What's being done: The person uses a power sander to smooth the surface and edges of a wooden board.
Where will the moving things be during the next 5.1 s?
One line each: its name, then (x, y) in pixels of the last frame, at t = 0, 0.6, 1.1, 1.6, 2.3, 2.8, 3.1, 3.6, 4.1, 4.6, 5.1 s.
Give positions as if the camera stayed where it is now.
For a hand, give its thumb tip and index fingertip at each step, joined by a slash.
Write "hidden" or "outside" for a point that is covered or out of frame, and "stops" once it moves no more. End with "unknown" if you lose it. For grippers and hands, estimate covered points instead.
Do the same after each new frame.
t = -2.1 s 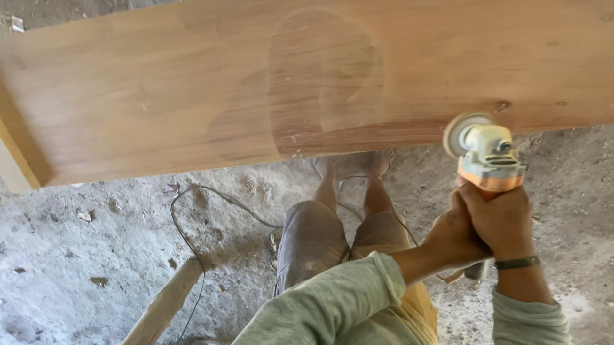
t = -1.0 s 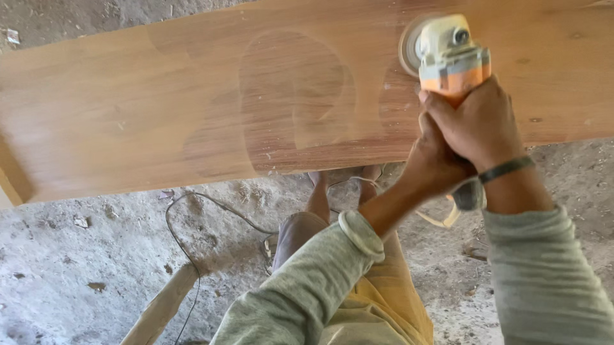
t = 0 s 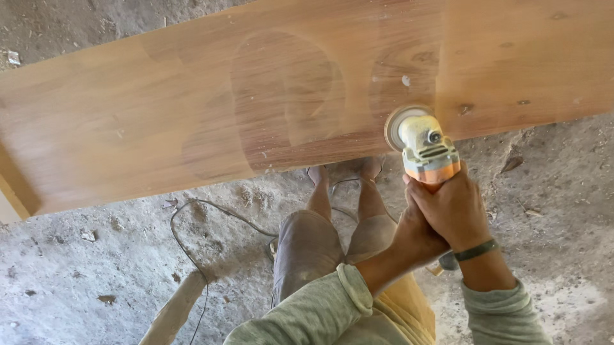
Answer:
orange and cream power sander: (429, 158) (463, 126) (388, 130) (376, 154) (416, 150) (253, 176) (171, 193) (256, 185) (317, 173) (417, 144) (227, 164)
left hand: (470, 232)/(444, 185) (477, 216)/(443, 164) (422, 208)/(386, 160) (427, 224)/(409, 192) (441, 229)/(415, 180) (287, 237)/(269, 199) (229, 239)/(215, 212) (307, 235)/(296, 208) (368, 233)/(358, 214) (418, 227)/(393, 177) (293, 214)/(273, 183)
right hand: (409, 179)/(441, 165) (434, 145)/(451, 137) (365, 152)/(392, 140) (363, 181)/(385, 165) (390, 169)/(406, 160) (238, 200)/(264, 184) (171, 220)/(191, 199) (248, 209)/(271, 191) (309, 200)/(335, 181) (386, 159)/(405, 154) (232, 188)/(255, 169)

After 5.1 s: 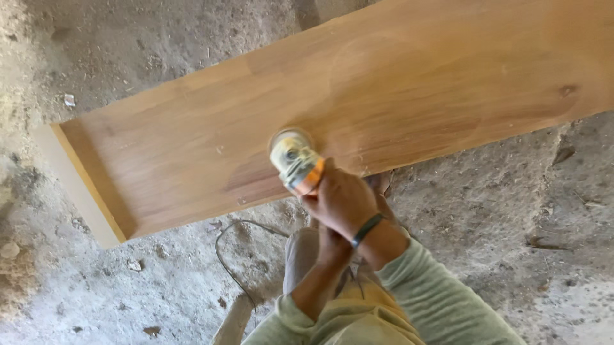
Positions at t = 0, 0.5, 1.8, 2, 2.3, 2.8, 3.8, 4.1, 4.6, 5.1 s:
orange and cream power sander: (300, 170) (489, 86) (246, 189) (322, 174) (421, 159) (542, 130) (475, 182) (408, 200) (284, 203) (469, 168)
left hand: (373, 220)/(345, 188) (327, 179)/(311, 147) (141, 137)/(100, 118) (197, 130)/(161, 105) (293, 109)/(263, 72) (337, 90)/(305, 50) (298, 87)/(286, 45) (248, 83)/(227, 43) (209, 95)/(184, 57) (264, 117)/(241, 75)
right hand: (306, 194)/(328, 174) (462, 113)/(474, 103) (255, 212)/(272, 193) (318, 202)/(340, 185) (407, 181)/(434, 167) (521, 149)/(543, 143) (449, 195)/(466, 189) (383, 212)/(411, 203) (290, 229)/(314, 207) (435, 180)/(452, 173)

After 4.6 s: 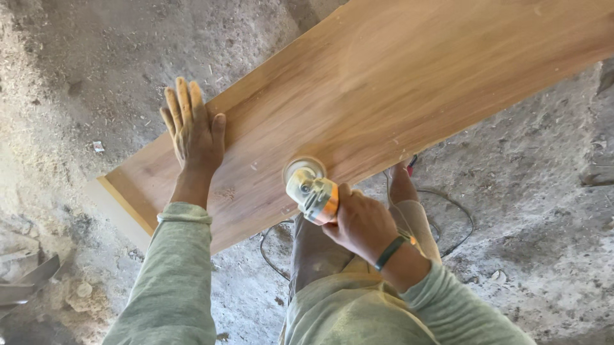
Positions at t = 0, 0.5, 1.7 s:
orange and cream power sander: (318, 198) (509, 119) (458, 121)
left hand: (223, 113)/(193, 84) (279, 121)/(248, 86) (277, 123)/(241, 101)
right hand: (329, 222)/(348, 197) (472, 141)/(491, 129) (445, 145)/(473, 127)

